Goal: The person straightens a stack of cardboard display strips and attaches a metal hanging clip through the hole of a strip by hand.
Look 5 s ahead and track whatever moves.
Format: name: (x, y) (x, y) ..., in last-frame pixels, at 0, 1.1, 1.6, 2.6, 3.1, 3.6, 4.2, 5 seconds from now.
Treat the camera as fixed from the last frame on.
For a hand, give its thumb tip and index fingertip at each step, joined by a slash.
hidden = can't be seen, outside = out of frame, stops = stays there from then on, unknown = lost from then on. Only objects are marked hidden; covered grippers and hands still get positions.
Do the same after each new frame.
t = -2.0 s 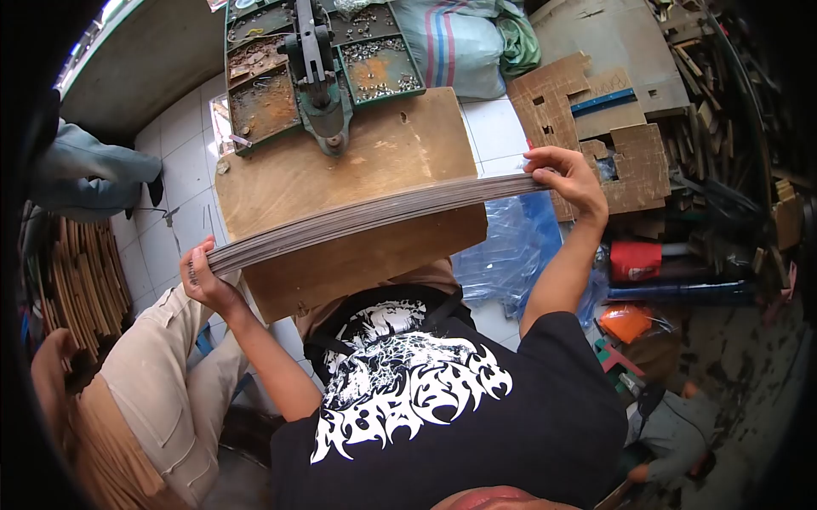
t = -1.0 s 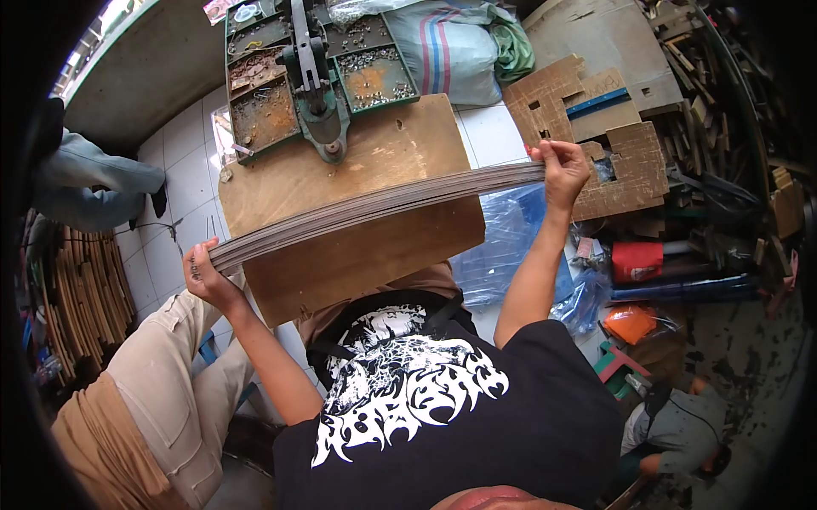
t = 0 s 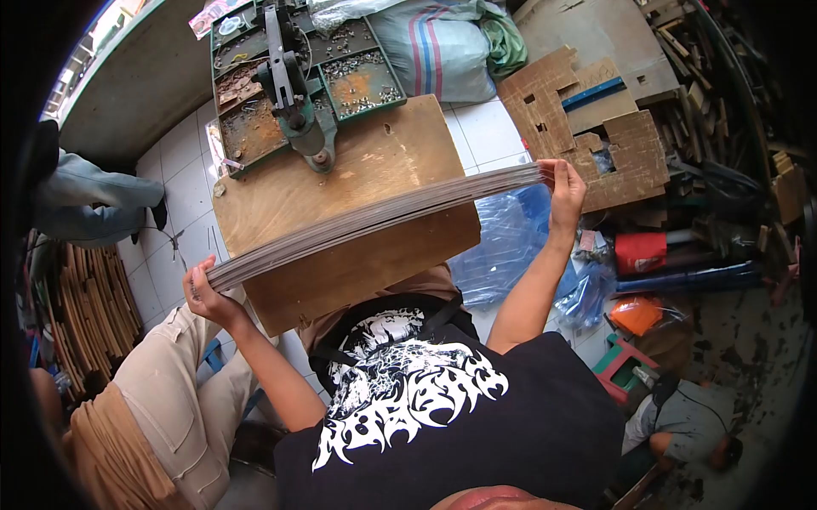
right hand: (562, 160)/(543, 162) (546, 162)/(543, 153) (547, 169)/(545, 164) (552, 158)/(539, 161) (539, 160)/(536, 157) (538, 152)/(538, 146) (542, 165)/(542, 144) (538, 164)/(531, 142)

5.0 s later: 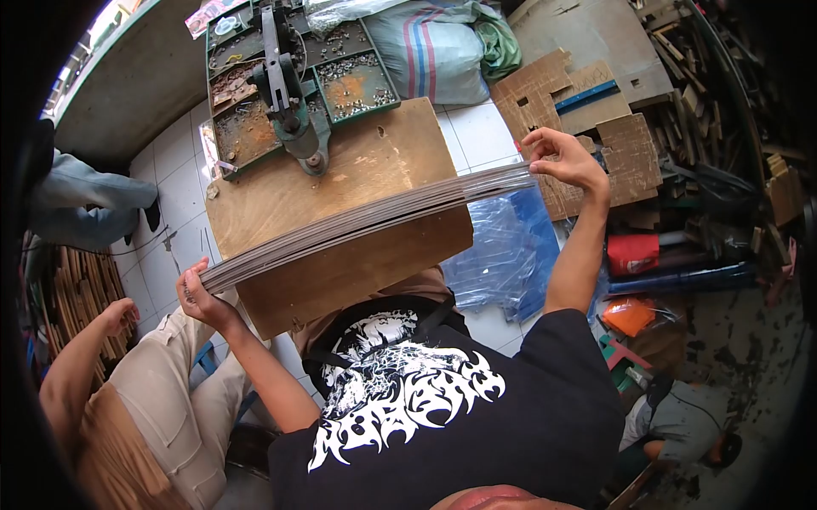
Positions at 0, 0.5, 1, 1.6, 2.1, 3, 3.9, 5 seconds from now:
stack of printed cardboard display strips: (371, 218) (373, 214) (375, 215) (363, 221) (343, 238) (332, 245) (349, 249) (362, 277)
single printed Mahsuri display strip: hidden hidden hidden hidden hidden hidden (347, 259) (358, 281)
left hand: (188, 274)/(196, 267) (186, 271)/(194, 264) (186, 275)/(194, 266) (187, 277)/(197, 269) (191, 283)/(193, 270) (209, 291)/(196, 276) (184, 273)/(195, 283) (220, 283)/(228, 308)
right hand: (532, 169)/(526, 147) (531, 162)/(531, 150) (538, 170)/(534, 147) (551, 160)/(523, 146) (529, 163)/(518, 159) (535, 166)/(516, 161) (531, 136)/(513, 158) (300, 218)/(293, 210)

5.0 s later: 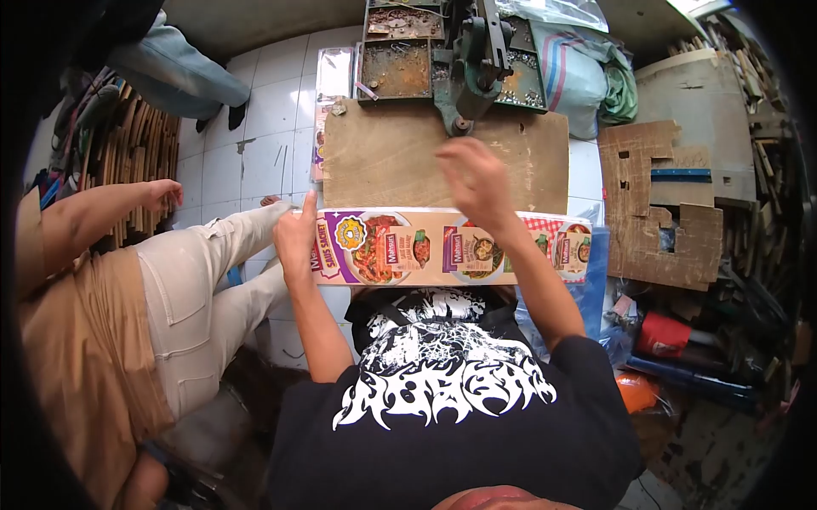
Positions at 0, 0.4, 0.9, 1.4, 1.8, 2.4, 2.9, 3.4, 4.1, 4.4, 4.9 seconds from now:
stack of printed cardboard display strips: (447, 247) (447, 242) (446, 243) (442, 245) (440, 248) (445, 243) (364, 245) stops
single printed Mahsuri display strip: (447, 249) (446, 246) (445, 248) (441, 247) (440, 251) (446, 253) (452, 257) (505, 267) (523, 254) (520, 251) (518, 246)
small metal hanging clip: hidden hidden hidden hidden hidden hidden hidden hidden (474, 243) (464, 236) (472, 211)
left hand: (312, 193)/(305, 222) (311, 194)/(301, 220) (314, 193)/(307, 221) (297, 201)/(285, 200) (298, 228)/(290, 226) (298, 231)/(289, 224) (290, 232)/(283, 228) (337, 258)/(331, 225) (408, 231)/(411, 211) (408, 229)/(410, 209) (415, 226)/(418, 204)
right hand: (445, 165)/(442, 155) (376, 73)/(387, 60) (376, 74)/(375, 64) (520, 203)/(524, 192) (603, 237)/(603, 231) (595, 243)/(594, 237) (617, 251)/(619, 244) (669, 257)/(670, 250) (484, 232)/(472, 228) (476, 226)/(463, 220) (474, 214)/(463, 203)

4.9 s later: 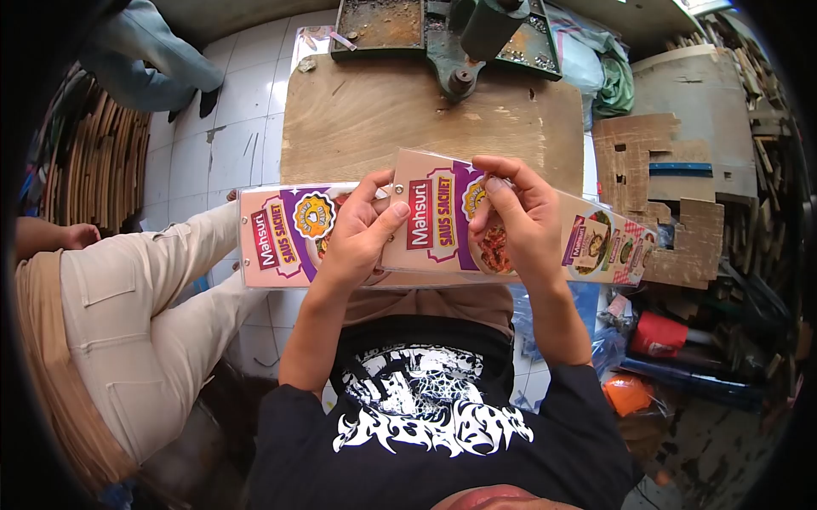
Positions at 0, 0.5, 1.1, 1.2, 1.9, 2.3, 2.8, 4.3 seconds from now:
single printed Mahsuri display strip: (551, 229) (542, 219) (537, 219) (536, 219) stops
small metal hanging clip: (486, 178) (440, 181) (430, 191) (431, 193) (414, 189) hidden hidden (409, 177)
right hand: (490, 182)/(473, 168) (446, 192)/(440, 177) (435, 192)/(429, 179) (433, 192)/(428, 177) (439, 204)/(424, 180) (445, 200)/(429, 177) (438, 177)/(433, 167) (423, 189)/(424, 176)

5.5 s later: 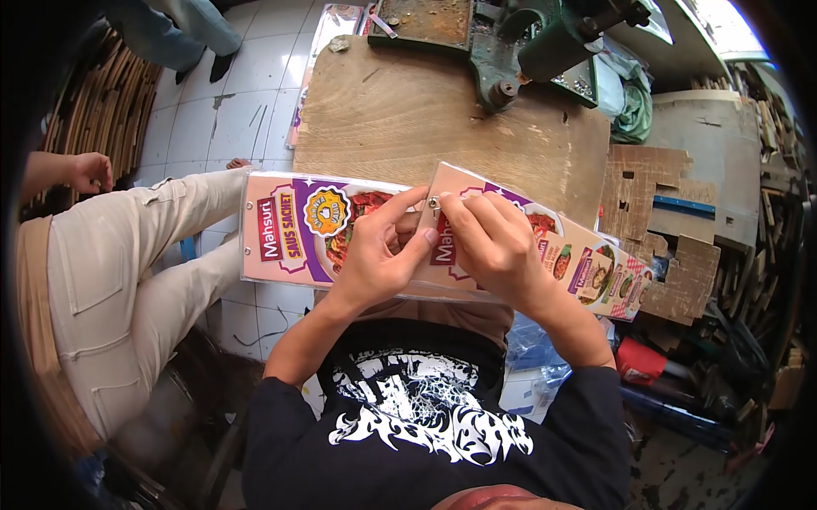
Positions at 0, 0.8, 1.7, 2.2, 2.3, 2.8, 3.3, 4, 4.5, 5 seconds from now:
right hand: (460, 232)/(449, 202) (464, 226)/(455, 199) (465, 217)/(461, 199) (464, 213)/(465, 198) (463, 214)/(464, 197) (469, 225)/(463, 198) (462, 218)/(462, 198) (458, 226)/(455, 202) stops

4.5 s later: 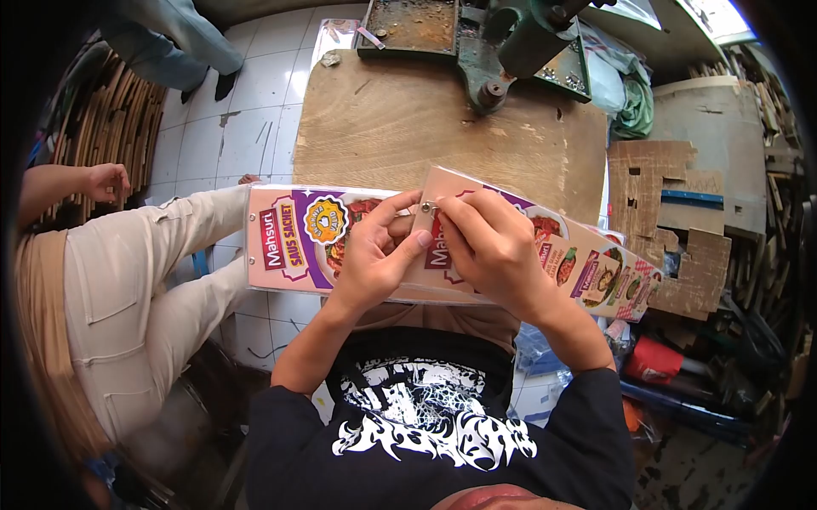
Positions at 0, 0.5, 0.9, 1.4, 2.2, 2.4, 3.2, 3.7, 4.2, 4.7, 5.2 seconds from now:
single printed Mahsuri display strip: (559, 256) (559, 258) (557, 259) (558, 260) (557, 262) (568, 270) (574, 272) (571, 270) (559, 258) (552, 249) (546, 248)
small metal hanging clip: (433, 204) (437, 206) (433, 207) (435, 207) (438, 208) (463, 227) (470, 230) (471, 202) (433, 228) (422, 224) (417, 223)
left hand: (427, 236)/(423, 193) (428, 237)/(426, 197) (428, 237)/(425, 195) (427, 237)/(426, 195) (413, 233)/(421, 195) (406, 218)/(431, 200) (420, 213)/(429, 203) (415, 254)/(425, 186) (420, 248)/(417, 201) stops
right hand: (454, 228)/(449, 202) (455, 226)/(451, 204) (455, 237)/(448, 210) (454, 226)/(449, 207) (450, 221)/(449, 203) (465, 225)/(467, 212) (469, 231)/(475, 215) (473, 208)/(477, 193) (446, 238)/(445, 226) (442, 241)/(440, 225) (437, 255)/(432, 220)

